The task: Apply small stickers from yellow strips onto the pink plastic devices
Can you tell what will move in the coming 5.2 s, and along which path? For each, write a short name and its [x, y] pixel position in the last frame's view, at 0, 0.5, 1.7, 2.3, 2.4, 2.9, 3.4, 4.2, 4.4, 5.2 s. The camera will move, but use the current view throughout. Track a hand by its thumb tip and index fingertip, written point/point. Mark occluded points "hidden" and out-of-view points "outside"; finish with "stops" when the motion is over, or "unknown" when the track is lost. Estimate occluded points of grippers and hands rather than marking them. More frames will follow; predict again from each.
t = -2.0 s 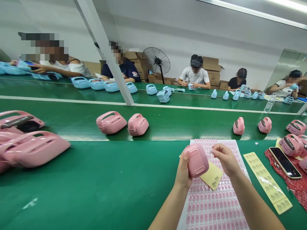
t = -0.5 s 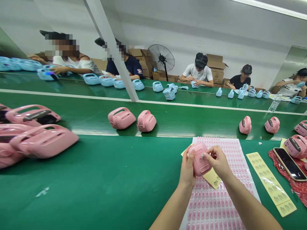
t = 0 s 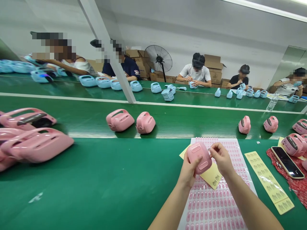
pink plastic device with handle: [199, 158] [195, 154] [186, 154] [186, 154] [187, 154] [189, 153] [203, 157] [211, 159] [212, 159] [214, 160]
left hand: [202, 154]/[195, 146] [183, 148]/[193, 144] [176, 155]/[188, 147] [177, 157]/[189, 147] [177, 156]/[189, 147] [178, 155]/[188, 146] [209, 170]/[199, 146] [210, 174]/[205, 151] [209, 175]/[204, 152] [212, 176]/[208, 154]
right hand: [210, 149]/[211, 151] [218, 174]/[219, 174] [195, 151]/[195, 155] [195, 153]/[194, 155] [195, 153]/[194, 153] [217, 136]/[215, 135] [214, 137]/[214, 138] [210, 157]/[212, 158] [210, 157]/[212, 159] [212, 151]/[210, 143]

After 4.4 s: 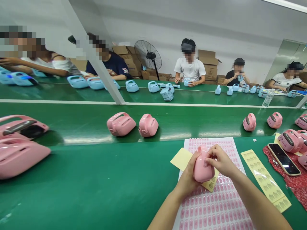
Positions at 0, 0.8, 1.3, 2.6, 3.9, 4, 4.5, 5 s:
pink plastic device with handle: [203, 166] [208, 168] [213, 131] [230, 125] stops
pink plastic device with handle: [148, 126] [148, 126] [148, 126] [148, 126] [201, 149] [197, 155] [185, 163] [187, 165]
nearly empty yellow sticker strip: [184, 160] [184, 160] [194, 167] [194, 161] [202, 174] stops
left hand: [204, 179]/[199, 154] [207, 180]/[202, 157] [202, 167]/[199, 157] [200, 165]/[201, 157] [184, 157]/[183, 149] [175, 154]/[184, 147] [176, 158]/[182, 150] [183, 160]/[178, 148]
right hand: [205, 160]/[206, 162] [207, 153]/[204, 144] [220, 130]/[220, 129] [214, 156]/[215, 157] [211, 145]/[215, 135] [208, 147]/[210, 136] [201, 152]/[202, 153] [195, 158]/[197, 160]

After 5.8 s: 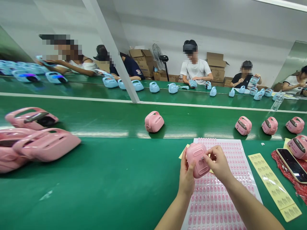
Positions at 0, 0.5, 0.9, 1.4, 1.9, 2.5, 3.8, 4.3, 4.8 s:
pink plastic device with handle: [198, 160] [193, 159] [193, 159] [190, 158] [185, 158] [185, 159] [197, 158] [207, 164] [207, 164]
nearly empty yellow sticker strip: [184, 154] [184, 154] [212, 163] [189, 154] stops
left hand: [192, 158]/[187, 147] [185, 155]/[188, 147] [190, 156]/[190, 148] [176, 154]/[190, 148] [170, 160]/[184, 149] [174, 160]/[186, 149] [201, 166]/[191, 147] [209, 176]/[203, 152] [208, 176]/[204, 153]
right hand: [204, 156]/[204, 157] [216, 157]/[216, 159] [220, 167]/[219, 168] [217, 142]/[216, 138] [203, 146]/[200, 149] [193, 155]/[192, 159] [212, 137]/[212, 139] [207, 157]/[209, 157] [208, 157]/[209, 159]

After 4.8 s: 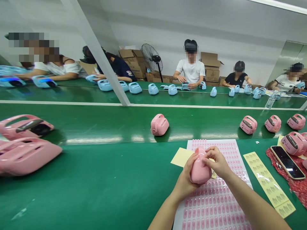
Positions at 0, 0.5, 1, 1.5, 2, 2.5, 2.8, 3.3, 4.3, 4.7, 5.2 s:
pink plastic device with handle: [201, 167] [202, 166] [204, 166] [213, 156] [229, 123] [238, 123] stops
pink plastic device with handle: [160, 125] [160, 125] [160, 125] [160, 125] [160, 125] [160, 125] [160, 125] [160, 125] [178, 124] [207, 145] [201, 171]
nearly empty yellow sticker strip: [182, 158] [182, 158] [182, 158] [182, 158] [196, 162] [194, 160] [196, 160] [195, 160] [198, 160] [181, 157] [181, 157]
left hand: [203, 179]/[198, 156] [202, 180]/[198, 156] [204, 179]/[199, 157] [201, 174]/[192, 155] [202, 172]/[205, 169] [202, 175]/[210, 172] [201, 175]/[210, 173] [201, 177]/[210, 175] [177, 123]/[179, 124] [210, 161]/[209, 161] [187, 158]/[201, 156]
right hand: [202, 160]/[203, 162] [204, 160]/[203, 162] [203, 163]/[202, 150] [212, 144]/[214, 145] [230, 120]/[231, 119] [216, 160]/[214, 159] [215, 172]/[214, 174] [214, 170]/[212, 173] [212, 166]/[211, 153] [213, 150]/[220, 137] [212, 153]/[217, 140]

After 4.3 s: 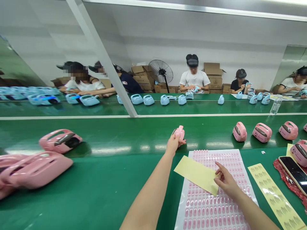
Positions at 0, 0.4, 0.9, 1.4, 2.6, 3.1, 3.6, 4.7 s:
pink plastic device with handle: [179, 135] [200, 161] [196, 189] [179, 191] [180, 186] [186, 176] [188, 177] [170, 181]
nearly empty yellow sticker strip: [197, 174] [205, 181] stops
left hand: [180, 133]/[182, 134] [213, 174]/[212, 174] [188, 171]/[203, 168] [189, 173]/[189, 161] [187, 174]/[185, 164] [184, 169]/[186, 162] [178, 171]/[185, 162] [170, 177]/[182, 165]
right hand: [215, 179]/[214, 164] [216, 162]/[223, 147] [215, 164]/[220, 150] [201, 172]/[204, 172] [201, 178]/[194, 177] [236, 158]/[235, 160] [260, 161]/[258, 159] [186, 172]/[187, 176]

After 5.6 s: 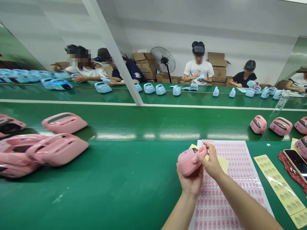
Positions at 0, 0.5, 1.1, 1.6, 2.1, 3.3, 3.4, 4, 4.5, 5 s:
pink plastic device with handle: [191, 161] [191, 158] [209, 161] [210, 163] [210, 163] [233, 123] stops
nearly empty yellow sticker strip: [221, 164] [221, 164] [221, 164] [221, 164] [221, 164] [208, 162] [213, 166] [254, 185] [260, 173] hidden
full yellow sticker strip: [281, 189] [281, 189] [281, 189] [281, 189] [281, 189] [281, 189] [281, 189] [293, 187] [288, 178] [279, 179]
left hand: [181, 162]/[191, 152] [181, 157]/[186, 150] [213, 173]/[205, 153] [214, 173]/[206, 153] [214, 173]/[208, 155] [218, 177]/[223, 166] [216, 178]/[225, 168] [248, 198]/[259, 203] [255, 186]/[263, 190] [260, 195]/[267, 194]
right hand: [198, 155]/[203, 143] [213, 140]/[212, 137] [209, 153]/[211, 154] [211, 156]/[211, 158] [210, 160]/[209, 149] [243, 141]/[244, 137] [256, 153]/[256, 149] [280, 183]/[286, 182] [281, 175]/[282, 176] [275, 178]/[271, 171]

